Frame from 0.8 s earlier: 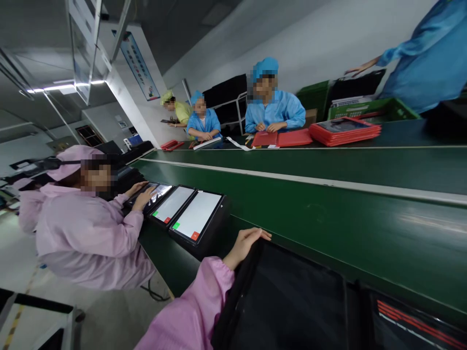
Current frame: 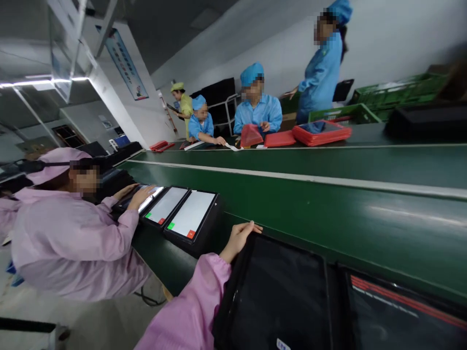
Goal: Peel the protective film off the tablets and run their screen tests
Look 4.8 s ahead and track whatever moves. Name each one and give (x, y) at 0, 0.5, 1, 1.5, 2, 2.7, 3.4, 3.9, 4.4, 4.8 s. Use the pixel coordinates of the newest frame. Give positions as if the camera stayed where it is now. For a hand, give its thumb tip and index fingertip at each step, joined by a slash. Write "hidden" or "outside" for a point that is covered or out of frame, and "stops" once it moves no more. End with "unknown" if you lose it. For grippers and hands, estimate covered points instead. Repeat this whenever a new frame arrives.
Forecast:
black tray holding two tablets: (332, 306) outside outside outside (326, 339) outside outside (340, 321) (355, 215) (392, 229)
left hand: (254, 217)/(256, 229) (254, 221)/(256, 231) (254, 221)/(256, 231) (255, 221)/(256, 231) (255, 221)/(256, 231) (255, 221)/(253, 230) (255, 221)/(254, 229) (231, 281)/(230, 261) (285, 195)/(279, 193) outside

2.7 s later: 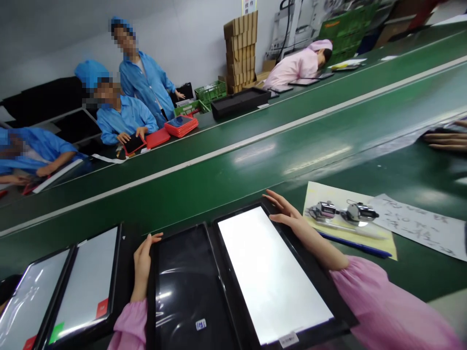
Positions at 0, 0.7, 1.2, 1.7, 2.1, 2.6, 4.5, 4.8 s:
black tray holding two tablets: (226, 282) (227, 289) (211, 269) (194, 188) (208, 187) stops
clear protective film: hidden hidden hidden (257, 266) (257, 266) (257, 266) (267, 300) (252, 278)
left hand: (151, 234)/(159, 241) (151, 233)/(158, 239) (145, 322)/(146, 294) (162, 194)/(161, 193) (238, 346)/(218, 318) outside/(227, 335) (215, 308)/(230, 314) (208, 248)/(215, 252)

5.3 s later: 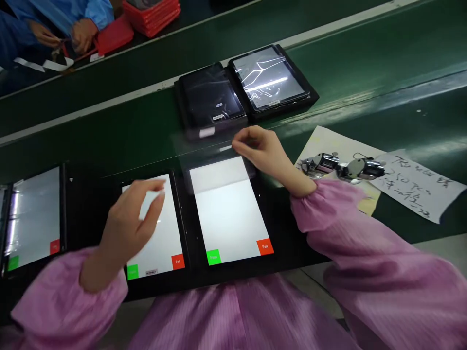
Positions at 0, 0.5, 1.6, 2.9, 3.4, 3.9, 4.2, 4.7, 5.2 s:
clear protective film: (217, 156) (213, 150) (216, 143) (230, 209) stops
clear protective film: (153, 227) (153, 227) (153, 227) hidden (132, 260) (149, 231) (150, 207) (137, 140) (156, 167)
left hand: (170, 200)/(174, 186) (206, 272)/(196, 285) (160, 182)/(154, 172) unknown
right hand: (231, 147)/(235, 149) (228, 146)/(234, 146) (231, 146)/(234, 145) (223, 260)/(193, 258) unknown

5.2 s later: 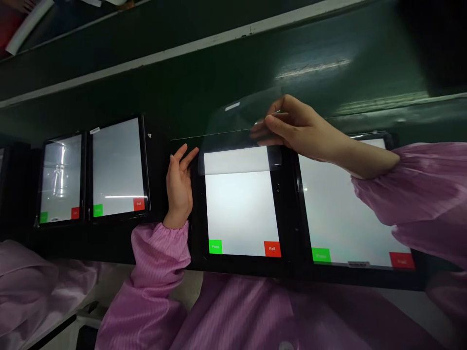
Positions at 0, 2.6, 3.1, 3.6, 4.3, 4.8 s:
clear protective film: (241, 134) (236, 145) (231, 142) (232, 143) (237, 161) (233, 195)
right hand: (257, 123)/(267, 121) (253, 124)/(258, 124) (252, 123)/(259, 124) (252, 125)/(258, 126) (269, 164)/(269, 161) (276, 214)/(266, 201)

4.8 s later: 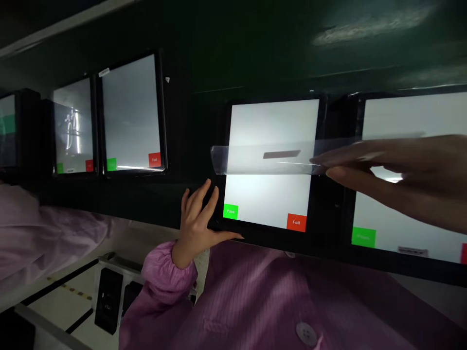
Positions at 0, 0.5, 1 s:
clear protective film: (266, 158) (267, 168) (267, 168)
left hand: (242, 233)/(217, 186) (240, 246)/(226, 213) (239, 220)/(226, 185)

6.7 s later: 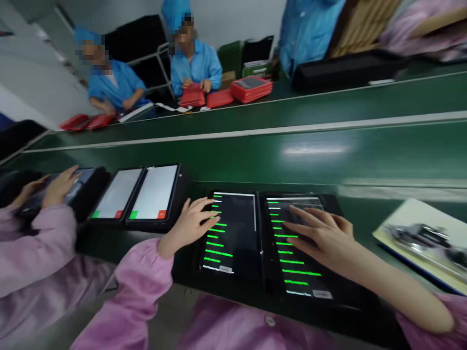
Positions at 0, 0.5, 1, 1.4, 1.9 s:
left hand: (218, 214)/(220, 210) (225, 205)/(226, 200) (237, 220)/(237, 211) (310, 310)/(297, 289) (299, 297)/(291, 288)
right hand: (290, 228)/(284, 220) (283, 212)/(278, 208) (286, 208)/(280, 204) (309, 195)/(307, 196) (305, 199)/(301, 198)

